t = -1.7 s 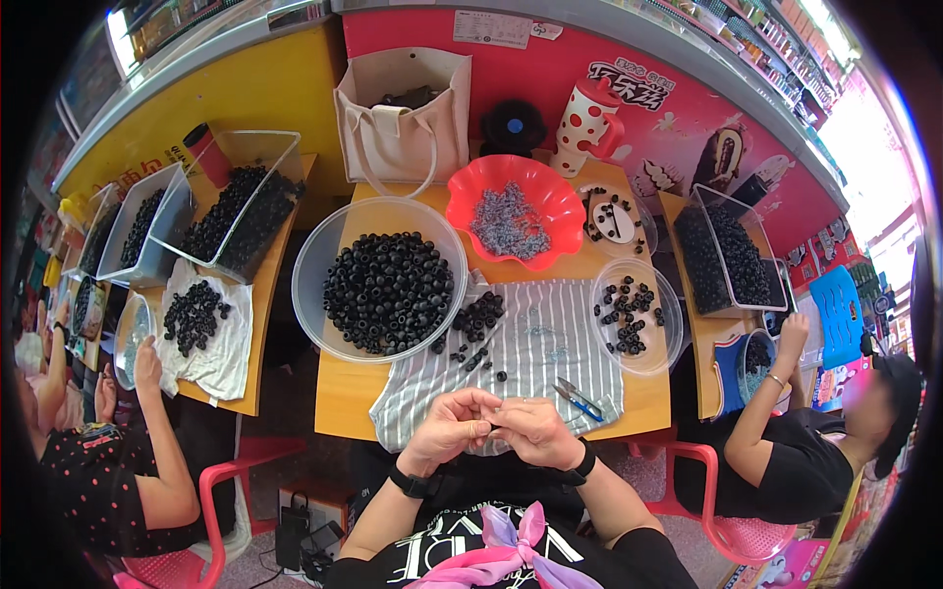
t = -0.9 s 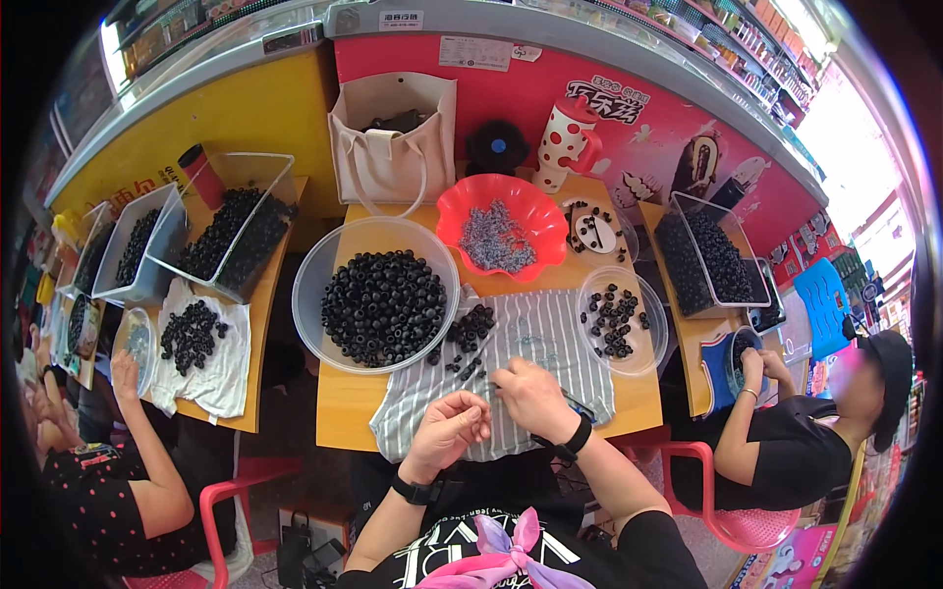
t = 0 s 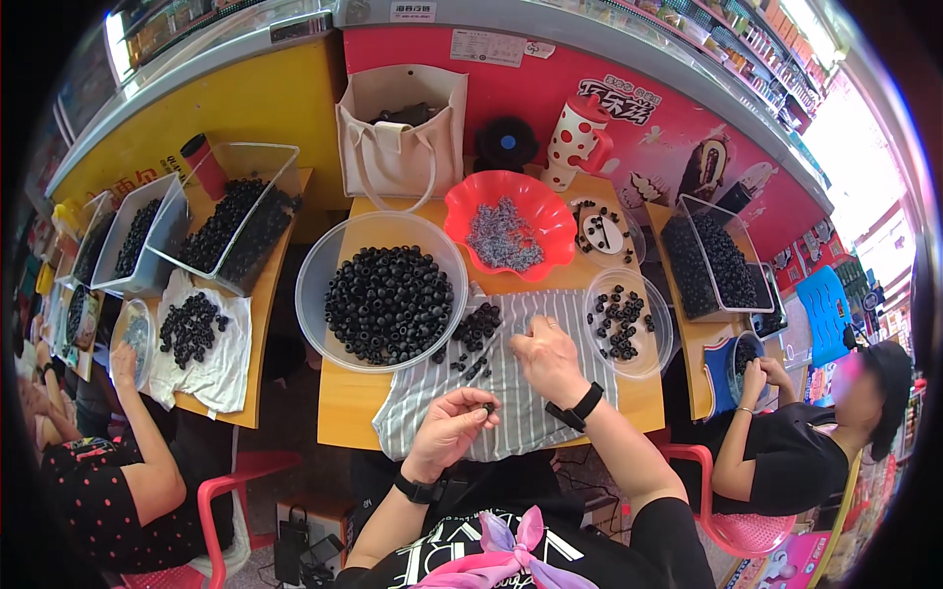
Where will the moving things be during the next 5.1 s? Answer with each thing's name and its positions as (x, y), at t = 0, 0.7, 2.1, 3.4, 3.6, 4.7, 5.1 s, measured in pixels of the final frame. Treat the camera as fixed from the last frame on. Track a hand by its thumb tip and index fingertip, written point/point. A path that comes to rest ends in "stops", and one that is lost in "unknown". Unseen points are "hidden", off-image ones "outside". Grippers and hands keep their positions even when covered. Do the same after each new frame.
black plastic ring cap: (489, 408) (489, 412) (485, 409) (490, 423) (490, 428) (622, 333) hidden
right hand: (526, 351)/(520, 349) (510, 401)/(510, 399) (508, 401)/(504, 392) (499, 427)/(495, 417) (497, 437)/(482, 421) (621, 343)/(624, 322) (485, 354)/(479, 343)

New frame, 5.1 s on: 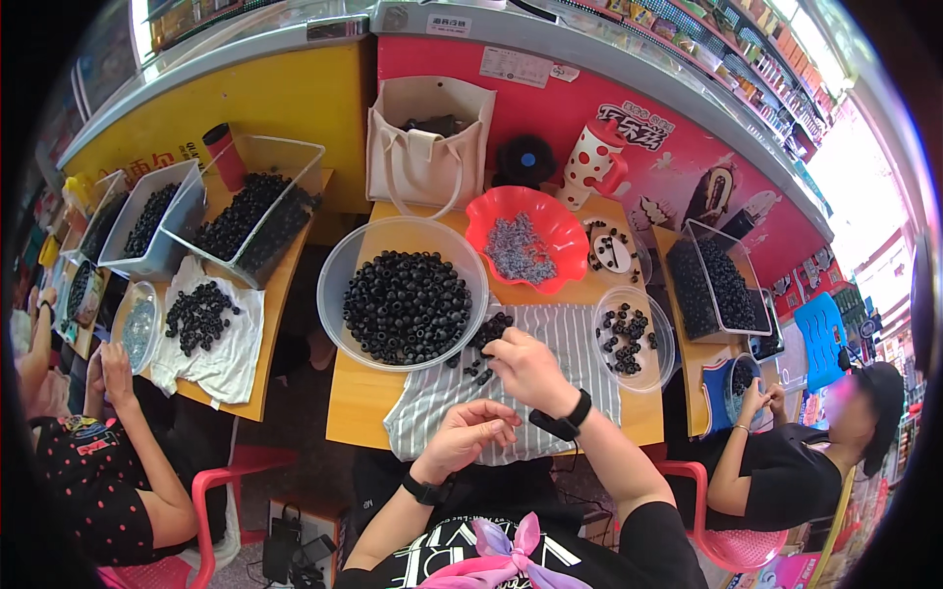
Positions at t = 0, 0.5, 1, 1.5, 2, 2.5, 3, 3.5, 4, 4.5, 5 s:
blue-handled thread snips: (585, 419) (585, 419) (585, 419) (585, 419) (570, 407) (534, 419) (516, 427) (527, 415) (604, 416) (588, 409) (588, 409)
black plastic ring cap: (485, 353) (503, 411) (501, 410) (504, 413) (506, 411) (505, 412) (501, 415) (500, 410) (499, 413) (507, 420) (512, 428)
right hand: (498, 362)/(494, 351) (510, 417)/(512, 409) (563, 379)/(566, 371) (530, 399)/(532, 396) (571, 410)/(577, 404) (532, 422)/(525, 415) (511, 435)/(504, 428) (528, 427)/(534, 426) (548, 408)/(549, 405) (525, 425)/(526, 420) (525, 433)/(528, 430)

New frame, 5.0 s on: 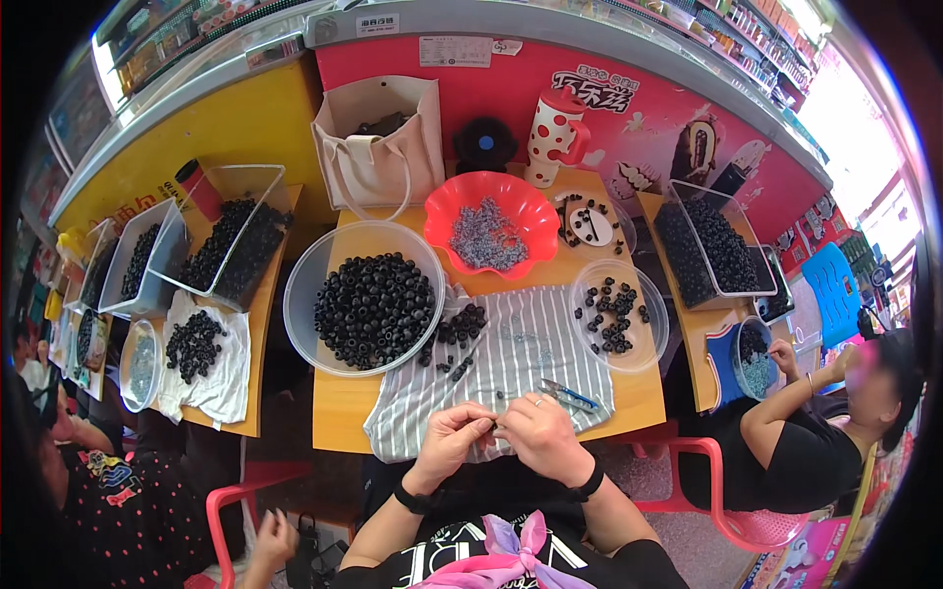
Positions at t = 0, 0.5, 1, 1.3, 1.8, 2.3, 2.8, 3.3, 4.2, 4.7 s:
black plastic ring cap: (494, 423) (478, 407) (484, 409) (485, 412) (487, 414) (484, 416) (483, 429) (540, 400) hidden hidden
small black plastic insert: (500, 395) (499, 392) (493, 412) (491, 415) hidden hidden hidden hidden hidden hidden
left hand: (486, 423)/(495, 421) (467, 405)/(479, 398) (473, 409)/(482, 399) (475, 412)/(483, 402) (477, 414)/(484, 403) (475, 418)/(482, 402) (476, 428)/(482, 391) (484, 419)/(494, 393) (481, 415)/(492, 407) (471, 412)/(477, 400)
right hand: (507, 427)/(508, 424) (506, 399)/(510, 394) (497, 417)/(494, 413) (495, 417)/(492, 415) (497, 417)/(495, 417) (491, 419)/(490, 410) (490, 432)/(479, 427) (547, 406)/(542, 393) (459, 371)/(451, 359) (465, 371)/(451, 361)

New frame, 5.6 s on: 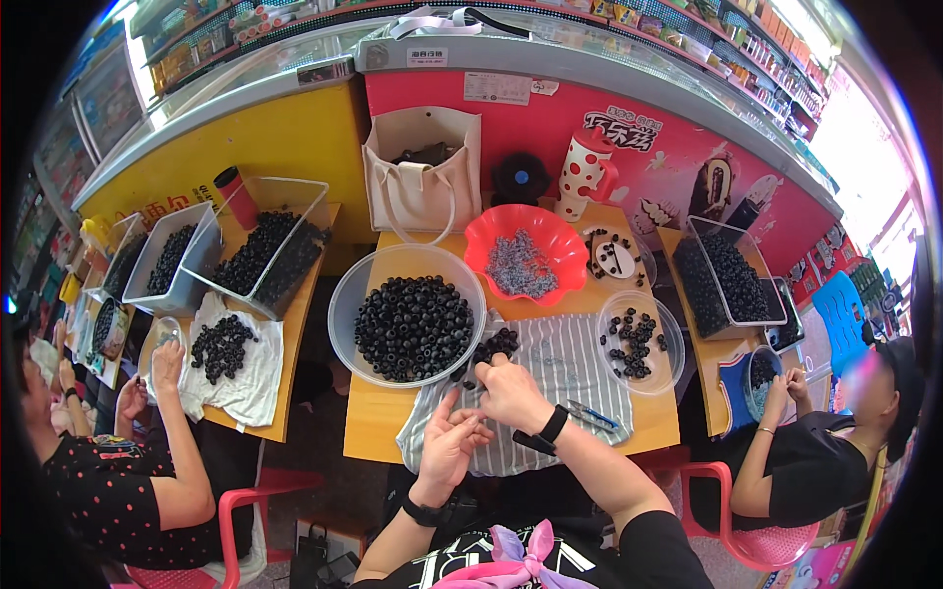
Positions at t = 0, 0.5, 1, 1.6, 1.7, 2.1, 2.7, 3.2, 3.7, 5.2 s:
black plastic ring cap: hidden hidden hidden hidden hidden hidden hidden hidden (506, 398) (510, 432)
left hand: (472, 419)/(456, 389) (469, 420)/(456, 388) (474, 420)/(458, 389) (474, 421)/(451, 391) (475, 422)/(452, 390) (476, 423)/(458, 390) (480, 425)/(456, 388) (470, 420)/(469, 394) (473, 419)/(475, 404) (512, 441)/(509, 420)
right hand: (490, 393)/(485, 381) (512, 385)/(509, 376) (472, 391)/(468, 380) (521, 386)/(523, 377) (515, 379)/(516, 370) (506, 366)/(505, 363) (508, 358)/(505, 351) (493, 356)/(487, 348) (512, 402)/(512, 391) (561, 433)/(556, 429)

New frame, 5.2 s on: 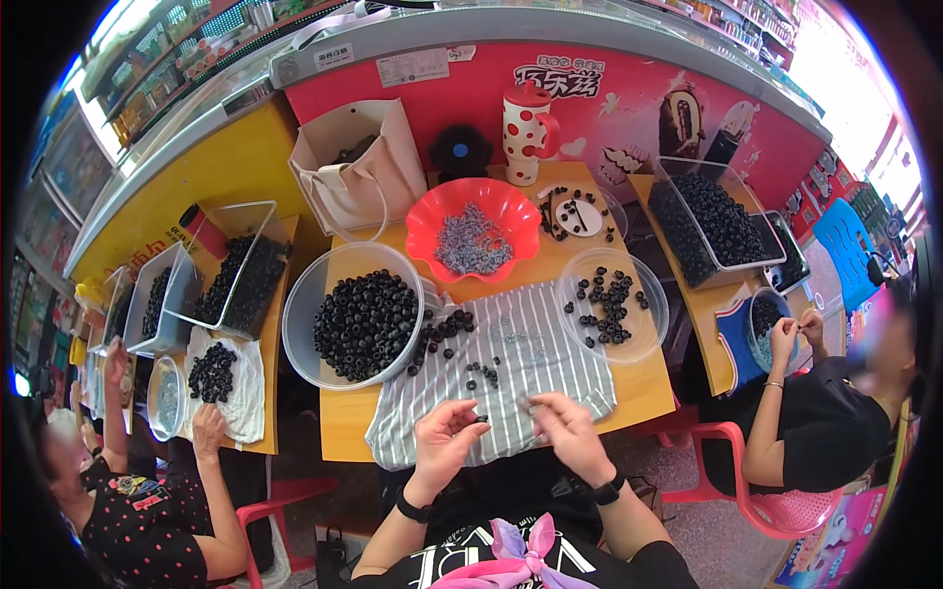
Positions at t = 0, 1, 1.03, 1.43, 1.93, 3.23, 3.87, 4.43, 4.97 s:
right hand: (536, 414)/(531, 410) (530, 414)/(533, 414) (538, 410)/(541, 408) (545, 373)/(552, 369) (541, 376)/(545, 373) (510, 422)/(508, 419) (503, 408)/(499, 401) (503, 421)/(498, 415) (499, 418)/(496, 418)

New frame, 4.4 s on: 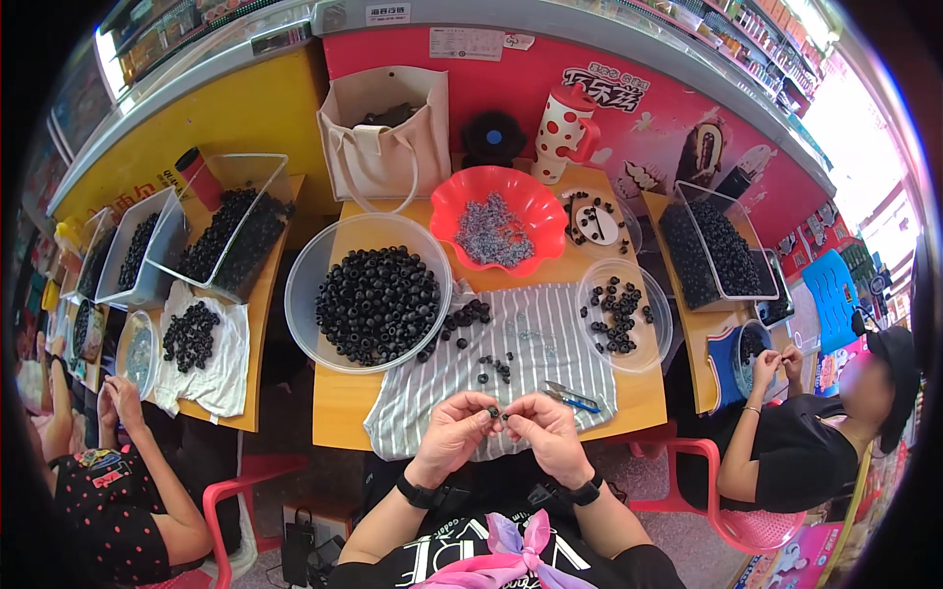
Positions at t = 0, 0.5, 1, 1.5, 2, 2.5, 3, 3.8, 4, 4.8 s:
black plastic ring cap: (492, 412) (495, 417) (496, 416) (494, 419) (489, 420) (500, 422) (592, 326) hidden hidden hidden
black plastic ring cap: (482, 378) (482, 378) (482, 378) (482, 378) (482, 378) (482, 378) (482, 378) (498, 419) (489, 408) (498, 415)
right hand: (511, 418)/(507, 412) (508, 414)/(504, 415) (507, 415)/(505, 413) (503, 417)/(500, 407) (492, 417)/(489, 404) (506, 431)/(501, 419) (586, 343)/(588, 328) (506, 425)/(505, 416) (543, 403)/(539, 394) (511, 420)/(514, 417)

